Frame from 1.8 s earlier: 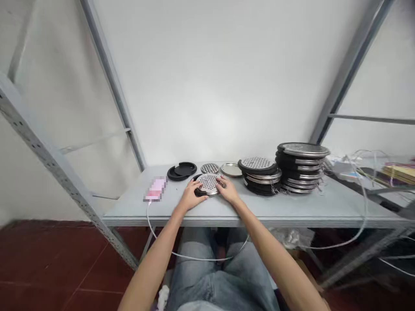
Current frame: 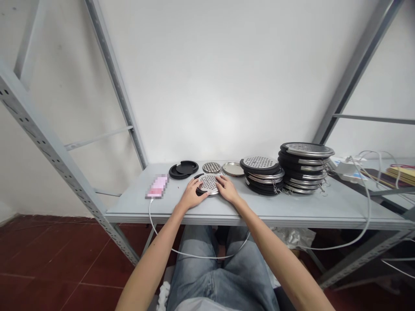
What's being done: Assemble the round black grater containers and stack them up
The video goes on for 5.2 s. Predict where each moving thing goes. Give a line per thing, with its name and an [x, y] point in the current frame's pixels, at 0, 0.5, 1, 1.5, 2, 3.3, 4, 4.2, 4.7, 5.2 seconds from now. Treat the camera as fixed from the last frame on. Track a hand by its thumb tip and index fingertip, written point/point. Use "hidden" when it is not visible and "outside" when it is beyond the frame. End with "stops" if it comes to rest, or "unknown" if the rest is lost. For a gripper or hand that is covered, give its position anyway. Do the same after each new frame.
left hand: [208, 193]/[204, 183] [208, 199]/[207, 185] [210, 198]/[202, 177] [208, 198]/[201, 178] [201, 184]/[199, 181] [201, 182]/[201, 181] [203, 185]/[200, 180] [200, 182]/[199, 180] [198, 182]/[195, 173] [203, 186]/[204, 179]

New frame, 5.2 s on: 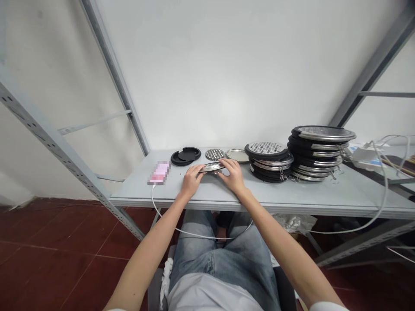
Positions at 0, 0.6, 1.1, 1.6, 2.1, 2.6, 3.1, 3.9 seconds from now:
right hand: [217, 171]/[217, 161] [221, 169]/[218, 161] [218, 171]/[214, 166] [223, 171]/[218, 167] [218, 175]/[215, 168] [214, 176]/[214, 170] [216, 174]/[218, 163] [223, 171]/[223, 159]

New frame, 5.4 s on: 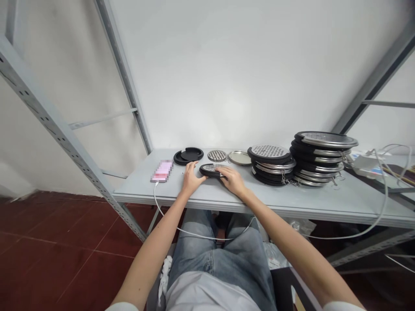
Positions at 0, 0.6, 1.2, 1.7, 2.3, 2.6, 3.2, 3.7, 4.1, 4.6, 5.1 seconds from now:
round black container with steel grater top: [213, 170] [272, 128] [273, 136] [273, 141] [273, 147] [275, 147] [278, 147] stops
left hand: [205, 175]/[199, 162] [212, 174]/[211, 168] [274, 163]/[255, 147] [277, 163]/[263, 147] [270, 164]/[258, 149] [268, 163]/[257, 145] [232, 166]/[232, 158] [208, 168]/[209, 166] [208, 172]/[209, 171] stops
right hand: [221, 176]/[214, 170] [282, 137]/[273, 128] [282, 142]/[274, 134] [285, 147]/[275, 139] [279, 156]/[273, 147] [276, 156]/[273, 148] [247, 166]/[239, 164] [222, 166]/[218, 162] [224, 167]/[220, 167] stops

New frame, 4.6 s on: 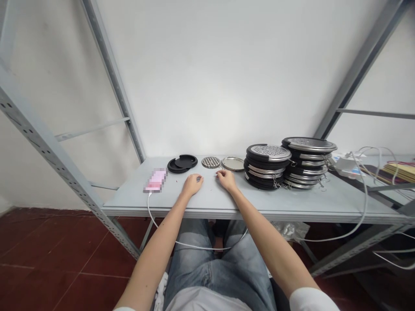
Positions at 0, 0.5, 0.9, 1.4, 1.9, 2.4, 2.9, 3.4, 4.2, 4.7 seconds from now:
shallow round steel dish: [233, 163] [233, 163] [233, 163] [233, 163] [233, 163] [233, 163] [232, 163] [216, 159] [210, 179] [211, 179]
left hand: [202, 178]/[203, 178] [202, 178]/[203, 178] [202, 178]/[203, 178] [202, 177]/[202, 178] [201, 178]/[203, 178] [202, 178]/[203, 179] [201, 177]/[203, 179] [192, 170]/[195, 170] [197, 179]/[201, 175] [197, 179]/[201, 176]
right hand: [219, 174]/[215, 174] [219, 173]/[216, 174] [220, 174]/[216, 174] [219, 174]/[217, 174] [224, 170]/[220, 169] [231, 173]/[231, 166] [231, 165]/[227, 165] [220, 168]/[216, 168] [222, 175]/[225, 170] [223, 167]/[228, 166]

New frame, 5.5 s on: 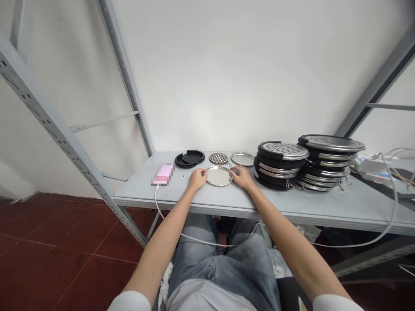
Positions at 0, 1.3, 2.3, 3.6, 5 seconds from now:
right hand: [231, 170]/[230, 169] [233, 171]/[230, 170] [234, 168]/[231, 165] [223, 163]/[223, 164] [222, 161]/[221, 163]

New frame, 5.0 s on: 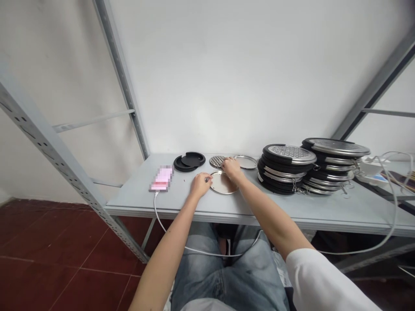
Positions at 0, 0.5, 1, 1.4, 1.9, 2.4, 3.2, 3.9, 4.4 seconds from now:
perforated steel grater disc: [219, 162] [218, 162] [225, 153] [223, 168] [224, 180] [224, 181] [224, 181] [228, 183] [231, 183]
left hand: [209, 180]/[213, 179] [210, 181]/[213, 179] [209, 180]/[212, 178] [209, 175]/[211, 176] [210, 180]/[211, 177] [210, 180]/[212, 178] [211, 178]/[213, 176] [214, 180]/[217, 179] [219, 184]/[220, 183]
right hand: [223, 165]/[222, 167] [224, 163]/[222, 163] [234, 150]/[231, 150] [238, 170]/[234, 168] [238, 181]/[235, 180] [236, 184]/[233, 183] [239, 183]/[234, 180] [241, 181]/[239, 175] [245, 180]/[241, 175]

